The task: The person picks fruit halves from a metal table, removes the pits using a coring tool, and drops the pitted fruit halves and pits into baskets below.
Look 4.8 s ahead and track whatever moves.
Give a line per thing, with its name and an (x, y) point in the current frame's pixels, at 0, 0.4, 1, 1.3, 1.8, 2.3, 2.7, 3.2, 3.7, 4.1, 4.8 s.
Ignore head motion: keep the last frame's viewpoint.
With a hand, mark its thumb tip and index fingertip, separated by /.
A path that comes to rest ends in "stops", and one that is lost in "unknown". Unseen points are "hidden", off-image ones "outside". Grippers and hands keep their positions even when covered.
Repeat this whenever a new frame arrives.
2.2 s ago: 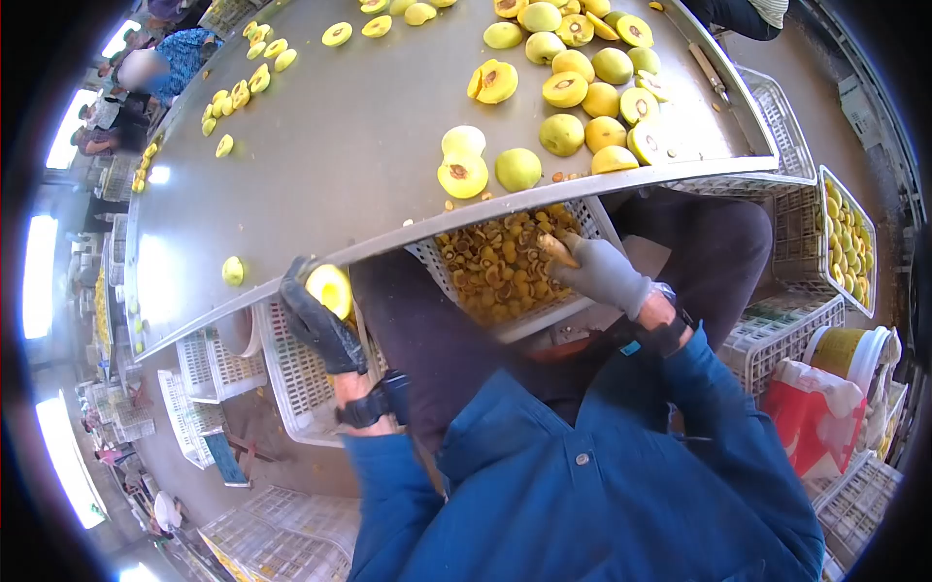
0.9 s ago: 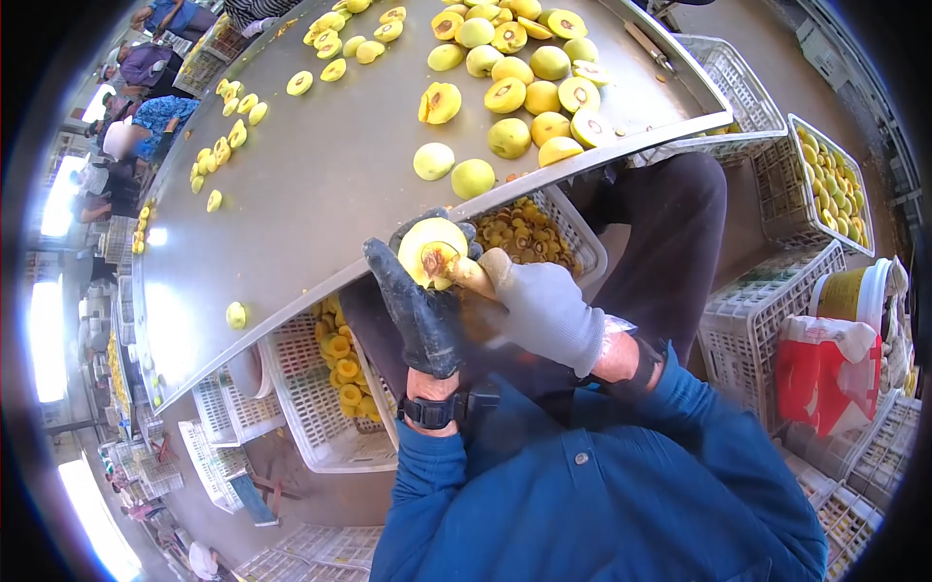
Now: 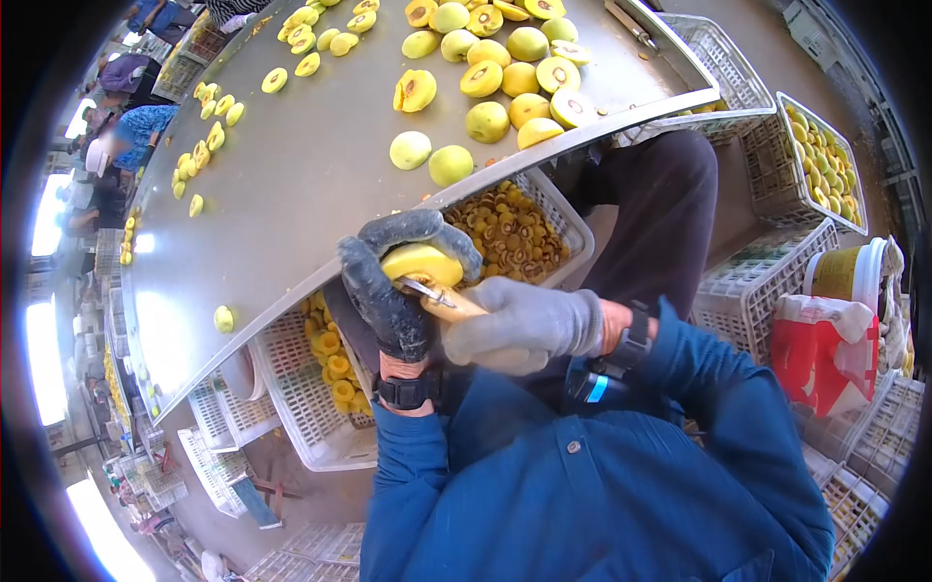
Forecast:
wooden-handled coring tool: (450, 304) (450, 289) (512, 253) (509, 250) (452, 235) (456, 257) (453, 271) (484, 261) (510, 252) (508, 246) (464, 251)
yellow peach half: (421, 266) (405, 246) hidden hidden hidden hidden hidden hidden hidden hidden hidden
pale yellow peach half: (411, 150) (411, 150) (411, 150) (414, 152) (411, 225) (421, 234) (430, 237) (379, 231) hidden hidden hidden
green-yellow peach half: (450, 164) (450, 164) (450, 164) (450, 164) (450, 164) (450, 164) (450, 164) (450, 164) (450, 164) (443, 147) (418, 232)
left hand: (345, 245)/(428, 223) (338, 227)/(397, 194) (313, 244)/(290, 221) (414, 166)/(427, 127) (401, 205)/(404, 176) (388, 212)/(403, 184) (373, 203)/(437, 172) (310, 228)/(346, 192) (366, 195)/(348, 179) (461, 143)/(450, 128) (422, 211)/(427, 183)
right hand: (456, 343)/(468, 359) (463, 329)/(481, 336) (508, 264)/(517, 245) (511, 266)/(524, 250) (454, 265)/(473, 240) (463, 287)/(475, 264) (472, 291)/(470, 325) (490, 283)/(496, 272) (520, 268)/(527, 254) (516, 260)/(526, 247) (468, 282)/(488, 252)

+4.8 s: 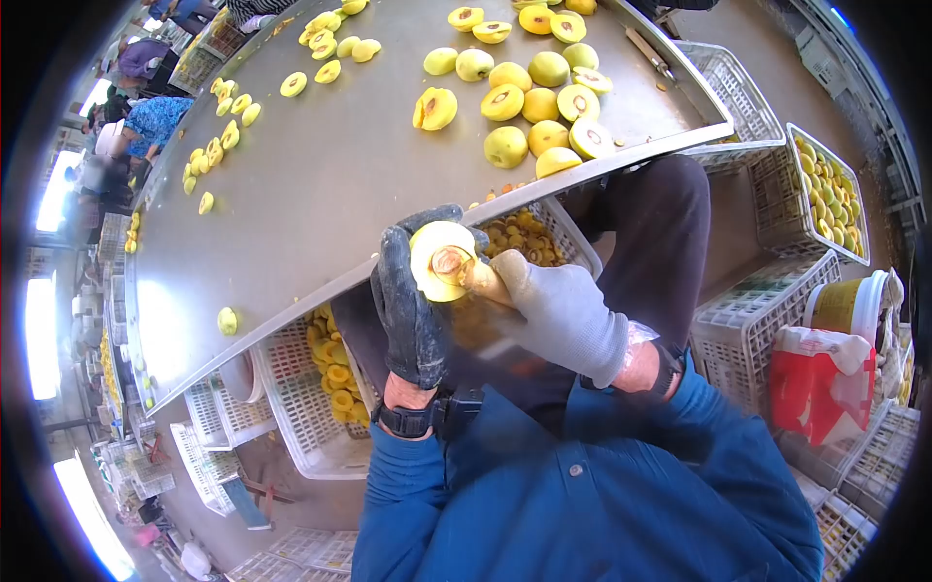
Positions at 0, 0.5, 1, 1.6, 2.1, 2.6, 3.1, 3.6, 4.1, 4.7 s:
wooden-handled coring tool: (482, 279) (489, 281) (502, 289) (486, 296) (472, 300) (463, 297) (509, 286) (515, 284) (536, 243) (493, 257)
green-yellow peach half: (441, 260) (452, 264) (468, 272) (457, 273) (439, 275) (436, 260) (378, 276) hidden hidden hidden
green-yellow peach half: (505, 147) (505, 147) (505, 147) (505, 147) (505, 147) (505, 147) (505, 147) (505, 147) (459, 137) (459, 238)
left hand: (448, 241)/(452, 213) (423, 240)/(453, 226) (458, 292)/(466, 271) (415, 241)/(453, 213) (372, 255)/(439, 222) (357, 232)/(434, 200) (310, 279)/(344, 227) (390, 146)/(389, 124) (457, 126)/(465, 108) (468, 220)/(458, 193)
right hand: (484, 310)/(506, 282) (499, 313)/(512, 284) (517, 321)/(522, 296) (484, 327)/(485, 313) (472, 327)/(479, 310) (458, 334)/(456, 327) (518, 303)/(530, 288) (523, 298)/(534, 287) (528, 264)/(538, 250) (491, 287)/(512, 267)

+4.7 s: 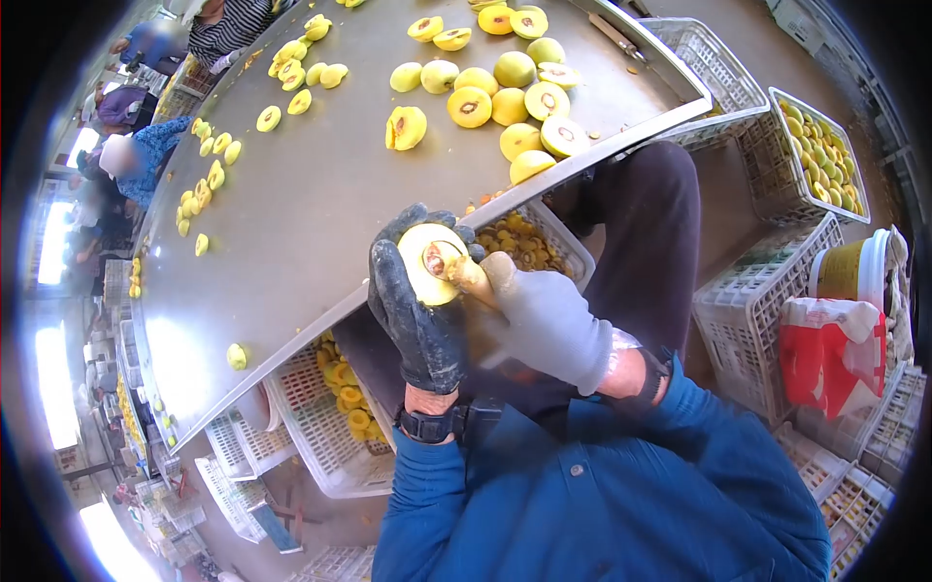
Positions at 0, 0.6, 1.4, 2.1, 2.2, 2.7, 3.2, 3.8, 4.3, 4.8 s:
wooden-handled coring tool: (469, 276) (471, 288) (482, 313) (469, 324) (463, 308) (474, 281) (496, 278) (545, 202) (458, 240) (467, 303)
green-yellow peach half: (431, 263) (433, 274) (438, 276) (437, 287) (428, 266) (355, 342) hidden hidden hidden hidden
orange-yellow peach half: (469, 106) (469, 106) (469, 106) (469, 106) (469, 106) (469, 106) (469, 106) (466, 121) (415, 262) (420, 294)
left hand: (432, 249)/(424, 220) (388, 261)/(417, 228) (360, 260)/(441, 234) (355, 269)/(433, 249) (348, 260)/(418, 230) (307, 351)/(330, 314) (300, 283)/(281, 260) (471, 122)/(459, 101) (399, 264)/(385, 229) (356, 300)/(403, 253)
right hand: (471, 306)/(490, 284) (477, 317)/(493, 294) (473, 357)/(468, 348) (481, 368)/(487, 366) (468, 345)/(476, 335) (479, 305)/(480, 299) (492, 294)/(502, 294) (534, 220)/(542, 205) (444, 270)/(451, 248) (475, 334)/(484, 306)

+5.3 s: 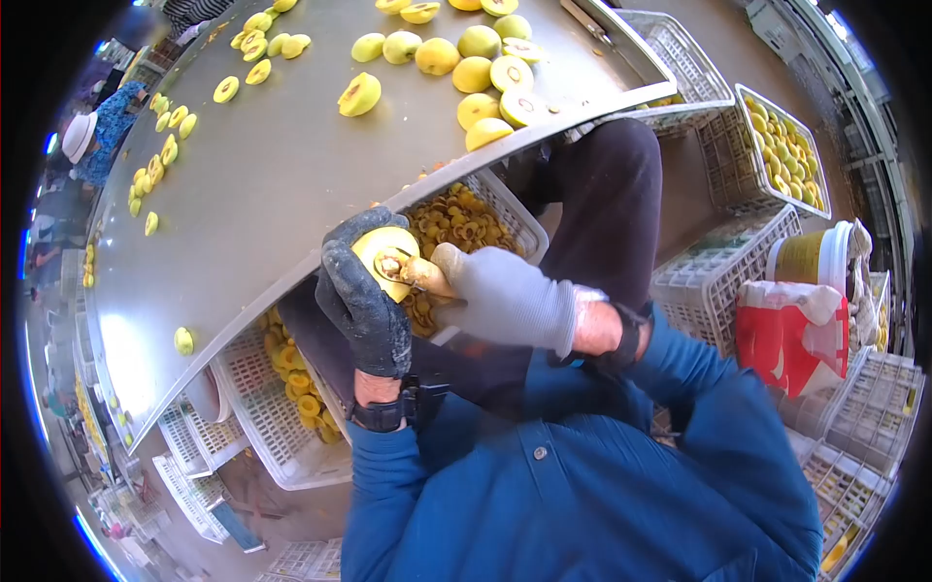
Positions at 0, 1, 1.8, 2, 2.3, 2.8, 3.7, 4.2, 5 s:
wooden-handled coring tool: (425, 275) (431, 290) (415, 306) (415, 303) (421, 282) (418, 300) hidden hidden (494, 193)
orange-yellow peach half: (384, 262) (398, 261) (382, 277) (385, 276) (390, 264) (388, 268) (399, 275) hidden hidden
left hand: (327, 250)/(377, 219) (329, 272)/(391, 222) (316, 306)/(369, 243) (327, 298)/(373, 245) (344, 262)/(378, 237) (333, 273)/(386, 241) (379, 268)/(387, 265) (300, 407)/(302, 405) (278, 383)/(266, 374)
right hand: (440, 298)/(448, 276) (434, 311)/(447, 296) (426, 347)/(440, 358) (417, 334)/(431, 336) (443, 296)/(449, 284) (420, 328)/(429, 318) (447, 224)/(442, 198) (470, 250)/(480, 250) (496, 211)/(515, 210)

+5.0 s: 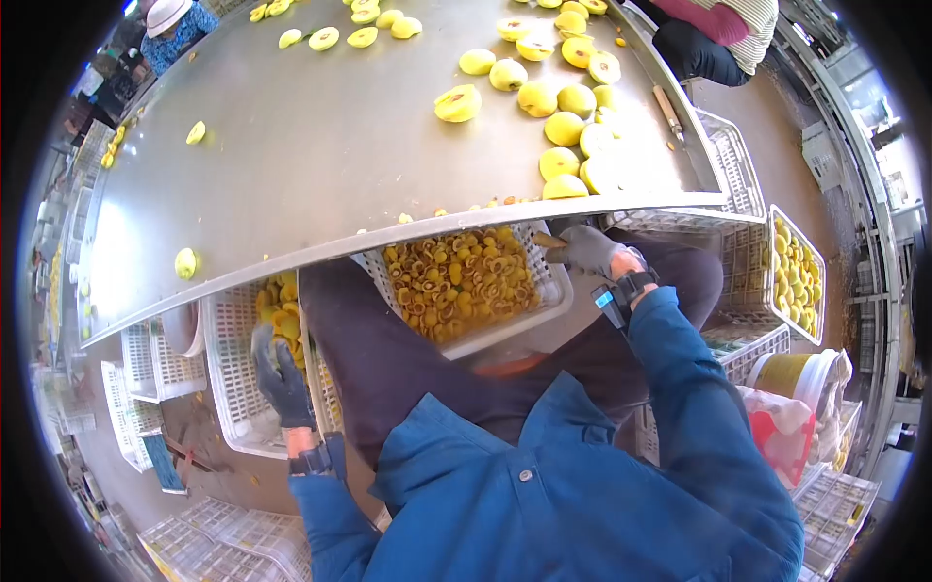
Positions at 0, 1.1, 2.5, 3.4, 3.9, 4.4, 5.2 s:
wooden-handled coring tool: (548, 242) (622, 249) (531, 272) (476, 302) (489, 293) (576, 258) (565, 206)
orange-yellow peach half: (559, 164) (525, 139) (486, 237) (463, 250) (382, 263) hidden hidden
large yellow peach half: (565, 188) (565, 188) (565, 188) (565, 188) (565, 188) (565, 188) (508, 207)
left hand: (280, 344)/(270, 330) (527, 127)/(533, 127) (462, 199)/(485, 192) (401, 208)/(469, 203) (307, 253)/(365, 221) (381, 208)/(371, 177) (499, 188)/(492, 154)
right hand: (545, 258)/(559, 263) (608, 271)/(612, 246) (528, 312)/(523, 338) (472, 334)/(484, 320) (507, 322)/(507, 322) (566, 276)/(578, 264) (551, 226)/(533, 233)

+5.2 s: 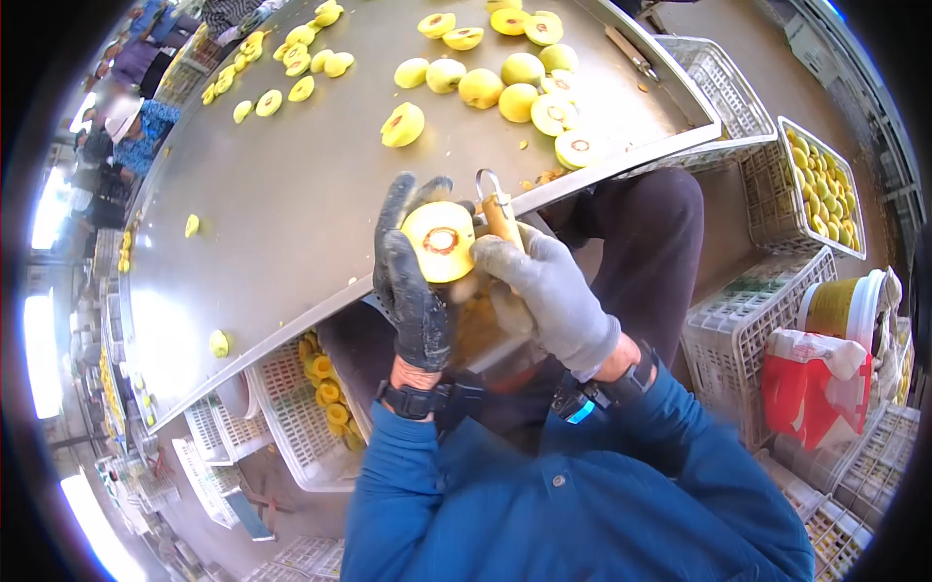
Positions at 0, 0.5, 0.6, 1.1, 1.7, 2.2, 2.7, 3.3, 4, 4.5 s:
wooden-handled coring tool: (501, 218) (471, 307) (472, 309) (478, 310) (481, 337) (471, 344) (445, 349) (515, 290) (515, 314) (525, 274)
large yellow peach half: (438, 242) (421, 305) (422, 309) (438, 309) (441, 312) (443, 320) (411, 325) (294, 377) hidden hidden
orange-yellow peach half: (481, 87) (481, 87) (481, 87) (481, 87) (481, 87) (481, 87) (481, 87) (481, 87) (489, 86) (442, 119)
left hand: (415, 231)/(412, 188) (360, 282)/(385, 222) (360, 286)/(389, 223) (382, 285)/(395, 221) (390, 302)/(418, 245) (389, 307)/(421, 252) (336, 308)/(399, 265) (274, 368)/(267, 355) (496, 96)/(496, 70) (401, 91)/(458, 94)
right hand: (486, 249)/(478, 256) (492, 334)/(493, 310) (496, 335)/(499, 313) (500, 342)/(513, 321) (481, 378)/(482, 352) (481, 370)/(491, 346) (450, 384)/(438, 362) (520, 306)/(521, 292) (522, 325)/(535, 320) (524, 293)/(528, 273)

